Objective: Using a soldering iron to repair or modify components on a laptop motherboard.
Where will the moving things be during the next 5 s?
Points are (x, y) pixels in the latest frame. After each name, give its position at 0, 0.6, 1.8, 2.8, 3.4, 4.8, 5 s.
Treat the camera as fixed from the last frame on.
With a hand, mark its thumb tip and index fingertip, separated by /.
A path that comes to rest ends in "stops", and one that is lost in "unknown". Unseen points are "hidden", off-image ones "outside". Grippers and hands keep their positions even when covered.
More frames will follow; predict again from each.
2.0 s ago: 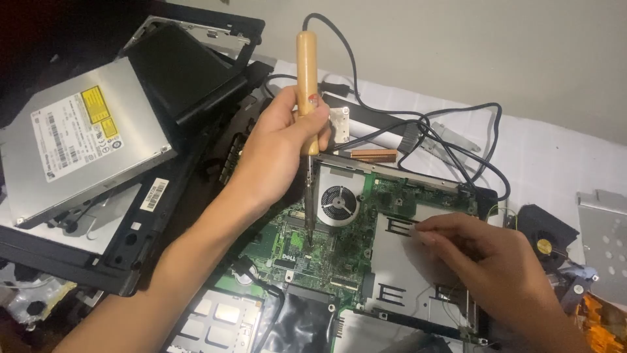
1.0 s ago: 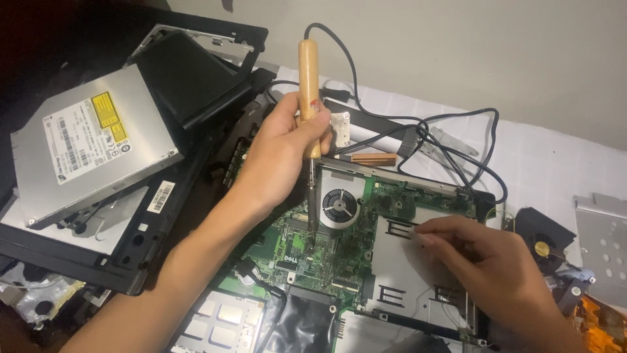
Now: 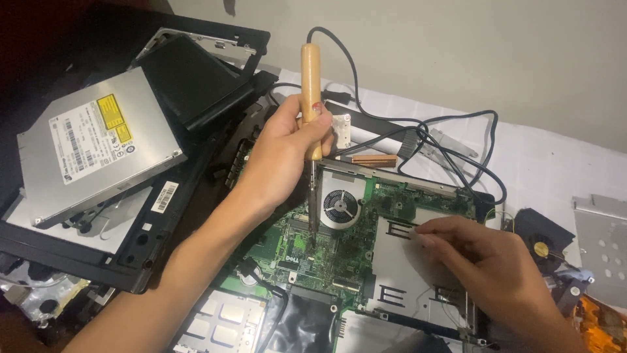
soldering iron with wooden handle: (313, 148) (320, 147) (323, 145) stops

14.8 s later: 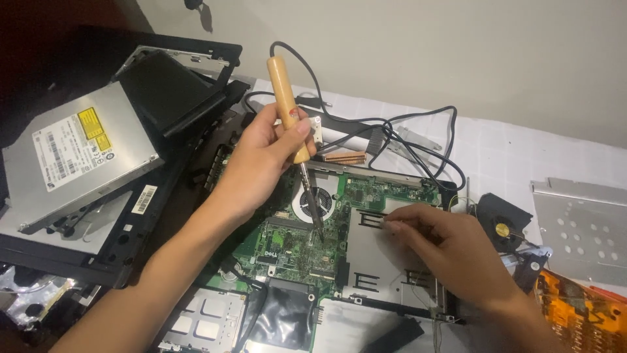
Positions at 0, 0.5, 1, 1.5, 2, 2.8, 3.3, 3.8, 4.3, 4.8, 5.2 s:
soldering iron with wooden handle: (298, 149) (299, 151) (298, 154) (289, 156) (290, 156) (286, 163) (259, 151) (269, 151) stops
left hand: (307, 121)/(310, 122) (309, 123)/(312, 126) (308, 124)/(313, 128) (296, 123)/(303, 133) (299, 124)/(301, 132) (294, 112)/(303, 138) (251, 90)/(265, 76) (268, 97)/(279, 105) (267, 98)/(280, 102) (267, 96)/(280, 100) (268, 97)/(281, 96)

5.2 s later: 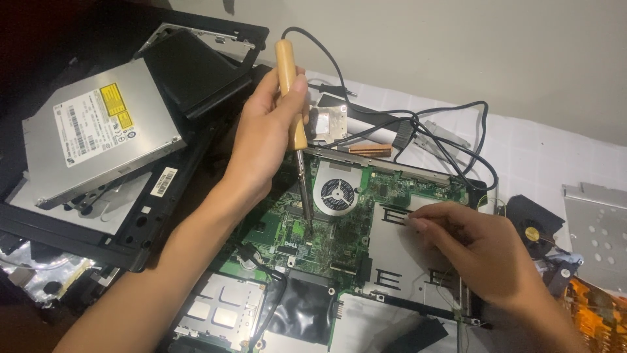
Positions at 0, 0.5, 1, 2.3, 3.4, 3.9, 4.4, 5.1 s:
soldering iron with wooden handle: (297, 137) (296, 137) (298, 135) (313, 117) (315, 111) (311, 113) stops
left hand: (300, 80)/(312, 80) (299, 80)/(311, 78) (299, 80)/(309, 77) (305, 77)/(301, 76) (308, 81)/(303, 74) (301, 85)/(296, 78) stops

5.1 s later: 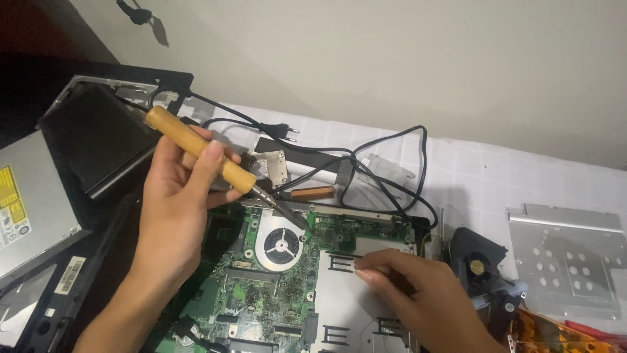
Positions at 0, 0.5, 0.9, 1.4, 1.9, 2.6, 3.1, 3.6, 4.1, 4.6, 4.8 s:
soldering iron with wooden handle: (231, 172) (231, 170) (233, 171) (248, 176) (254, 180) (252, 178) (252, 178) (252, 178) (253, 178) (239, 172) (239, 171)
left hand: (215, 146)/(214, 137) (212, 145)/(210, 137) (215, 146)/(213, 139) (232, 153)/(226, 146) (239, 156)/(232, 151) (238, 157)/(229, 147) (236, 157)/(228, 147) (237, 157)/(229, 146) (237, 157)/(229, 146) (221, 148)/(222, 131) (221, 148)/(218, 130)

